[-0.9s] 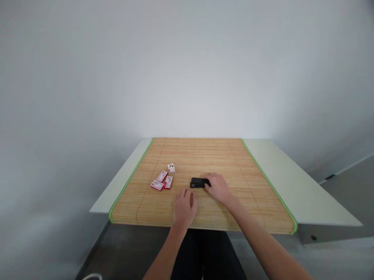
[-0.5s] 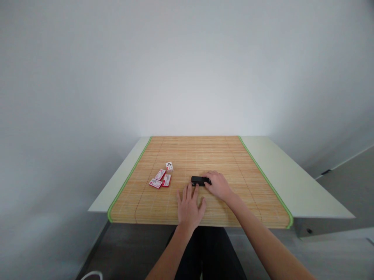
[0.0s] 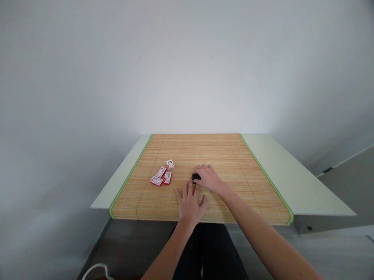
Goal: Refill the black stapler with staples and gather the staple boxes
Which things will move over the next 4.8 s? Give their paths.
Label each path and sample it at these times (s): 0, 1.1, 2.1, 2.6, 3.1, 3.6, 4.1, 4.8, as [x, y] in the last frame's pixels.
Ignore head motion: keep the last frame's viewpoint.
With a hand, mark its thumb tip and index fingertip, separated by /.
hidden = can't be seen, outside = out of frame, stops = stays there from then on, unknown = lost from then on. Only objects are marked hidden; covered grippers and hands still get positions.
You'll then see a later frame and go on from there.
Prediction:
black stapler: [199, 178] [211, 173] stops
red and white staple box: [167, 178] [167, 178] [181, 181] [200, 189] [203, 192] [207, 193] [202, 192] [202, 193]
left hand: [206, 197]/[201, 183] [203, 190]/[201, 176] [183, 191]/[185, 186] [196, 196]/[195, 184] [200, 198]/[199, 190] stops
right hand: [196, 181]/[195, 176] [230, 175]/[229, 169] [220, 195]/[218, 189] [212, 197]/[210, 191] [211, 196]/[211, 192] [216, 197]/[213, 189] [205, 192]/[204, 193] [207, 191]/[206, 190]

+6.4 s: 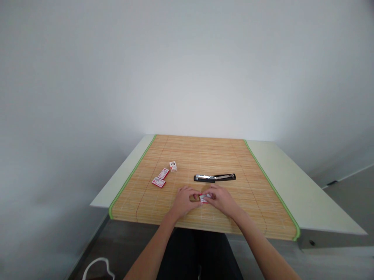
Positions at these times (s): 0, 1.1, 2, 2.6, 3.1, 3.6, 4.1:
black stapler: [214, 178] [214, 178] [214, 178] [216, 181] [216, 182] [217, 182] [206, 181]
strip of staples: hidden [209, 187] [209, 188] [202, 182] [202, 182] hidden hidden
left hand: [203, 204]/[202, 196] [198, 184]/[196, 174] [198, 185]/[198, 179] [201, 187]/[199, 182] stops
right hand: [206, 199]/[204, 196] [211, 188]/[214, 188] [212, 190]/[211, 189] [205, 182]/[204, 181] [208, 185]/[207, 185] [234, 182]/[235, 172] [208, 183]/[204, 177]

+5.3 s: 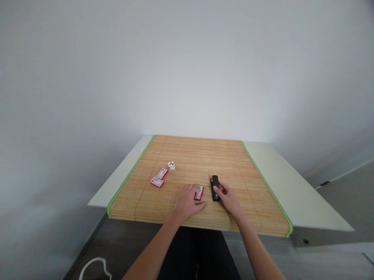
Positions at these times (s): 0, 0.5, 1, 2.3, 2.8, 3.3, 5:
red and white staple box: [157, 182] [157, 182] [157, 182] [164, 184] [201, 194] stops
red and white staple box: [162, 173] [162, 173] [162, 173] [162, 173] [162, 173] [162, 173] [165, 192]
left hand: [204, 203]/[202, 187] [203, 206]/[200, 187] [206, 205]/[202, 189] [167, 189]/[162, 180] [200, 204]/[202, 187] [202, 205]/[204, 187] [166, 199]/[168, 187]
right hand: [216, 188]/[216, 183] [216, 190]/[213, 185] [211, 191]/[207, 187] unknown

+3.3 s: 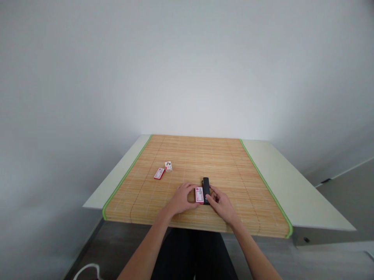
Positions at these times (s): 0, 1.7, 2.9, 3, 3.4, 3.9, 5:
black stapler: [206, 191] [206, 191] [206, 191] [206, 191] [206, 191] [206, 190] [231, 185]
red and white staple box: [160, 173] [162, 193] [200, 194] [200, 194] [200, 194] [200, 194] [227, 190]
small white patterned box: [168, 166] [168, 166] [169, 166] [169, 166] [193, 178] [198, 181] [222, 178]
left hand: [199, 206]/[201, 187] [162, 200]/[164, 188] [171, 170]/[166, 162] [171, 169]/[167, 161] [194, 177]/[193, 172] [196, 176]/[196, 173] [233, 187]/[226, 175]
right hand: [208, 196]/[208, 186] [211, 193]/[209, 185] [212, 193]/[212, 183] [211, 193]/[211, 183] [208, 194]/[209, 184] [203, 207]/[210, 188] [232, 199]/[231, 184]

